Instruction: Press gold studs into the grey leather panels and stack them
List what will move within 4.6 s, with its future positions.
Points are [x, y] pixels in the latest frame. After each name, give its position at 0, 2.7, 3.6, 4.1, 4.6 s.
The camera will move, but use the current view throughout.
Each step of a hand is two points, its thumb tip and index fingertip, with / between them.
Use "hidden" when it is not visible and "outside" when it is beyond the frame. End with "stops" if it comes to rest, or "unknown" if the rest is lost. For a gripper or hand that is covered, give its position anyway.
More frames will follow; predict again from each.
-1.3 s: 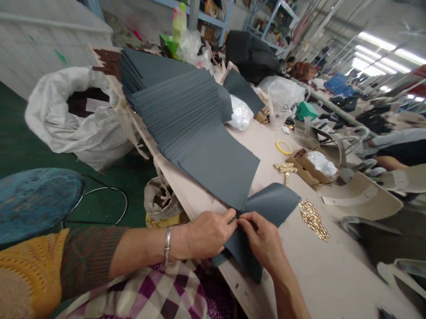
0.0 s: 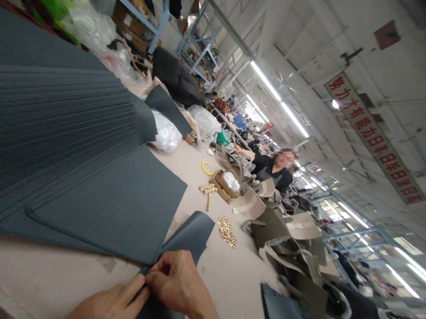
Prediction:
grey leather panel: [178, 257] hidden hidden hidden outside
grey leather panel: [110, 208] [110, 208] outside outside [177, 299]
gold stud: hidden hidden [138, 302] [122, 304] hidden
right hand: [154, 281]/[146, 287] [135, 308]/[128, 309] [137, 306]/[137, 304] [119, 309]/[127, 300] [170, 270]/[166, 273]

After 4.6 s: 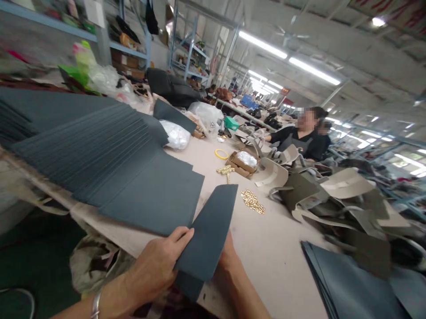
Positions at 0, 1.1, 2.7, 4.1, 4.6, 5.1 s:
grey leather panel: [206, 235] [211, 243] [216, 216] hidden [350, 288] [350, 288]
gold stud: hidden hidden hidden [233, 287] [222, 265] [209, 250]
right hand: [201, 224]/[200, 228] [256, 207]/[254, 210] [194, 243]/[193, 239] unknown

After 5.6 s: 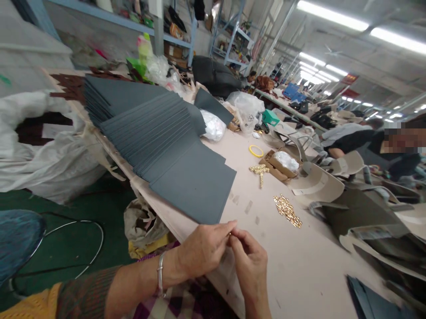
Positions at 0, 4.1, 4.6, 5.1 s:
grey leather panel: [196, 186] hidden hidden [251, 244]
right hand: [232, 237]/[226, 233] [300, 244]/[295, 237] [294, 245]/[290, 252] [266, 235]/[264, 233]

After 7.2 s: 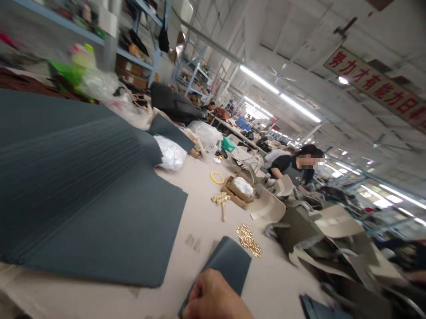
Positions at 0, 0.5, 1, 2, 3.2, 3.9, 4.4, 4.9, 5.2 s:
grey leather panel: [225, 269] [216, 311] outside outside outside stops
grey leather panel: [113, 230] [113, 230] [113, 230] [113, 230] [113, 230] [113, 230] [113, 230] [113, 230] [139, 217]
gold stud: hidden [201, 317] outside outside outside stops
right hand: [188, 318]/[193, 318] [224, 310]/[236, 284] outside outside outside outside outside outside outside

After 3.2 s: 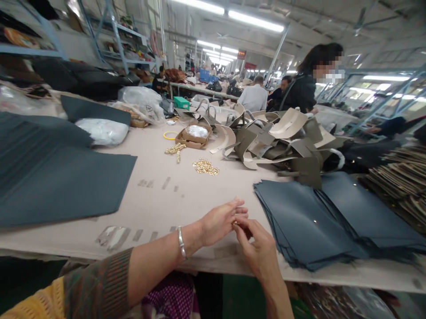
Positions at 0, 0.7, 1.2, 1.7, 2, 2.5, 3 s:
grey leather panel: [73, 186] [73, 186] [73, 186] [73, 186] [58, 186] [106, 226] [106, 225]
gold stud: [235, 223] [192, 203] hidden hidden hidden hidden [139, 220]
left hand: [241, 200]/[249, 204] [185, 206]/[195, 186] unknown
right hand: [239, 227]/[233, 223] [190, 208]/[189, 204] [179, 221]/[178, 216] [190, 218]/[192, 216] [185, 224]/[191, 220] [151, 221]/[156, 217] [135, 219]/[140, 221]

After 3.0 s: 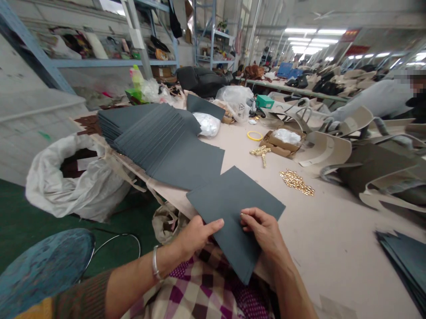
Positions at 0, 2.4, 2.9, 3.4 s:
grey leather panel: [236, 214] hidden hidden [292, 245]
right hand: [242, 214]/[240, 215] [305, 191]/[304, 192] [351, 200]/[341, 200] [273, 226]/[268, 228]

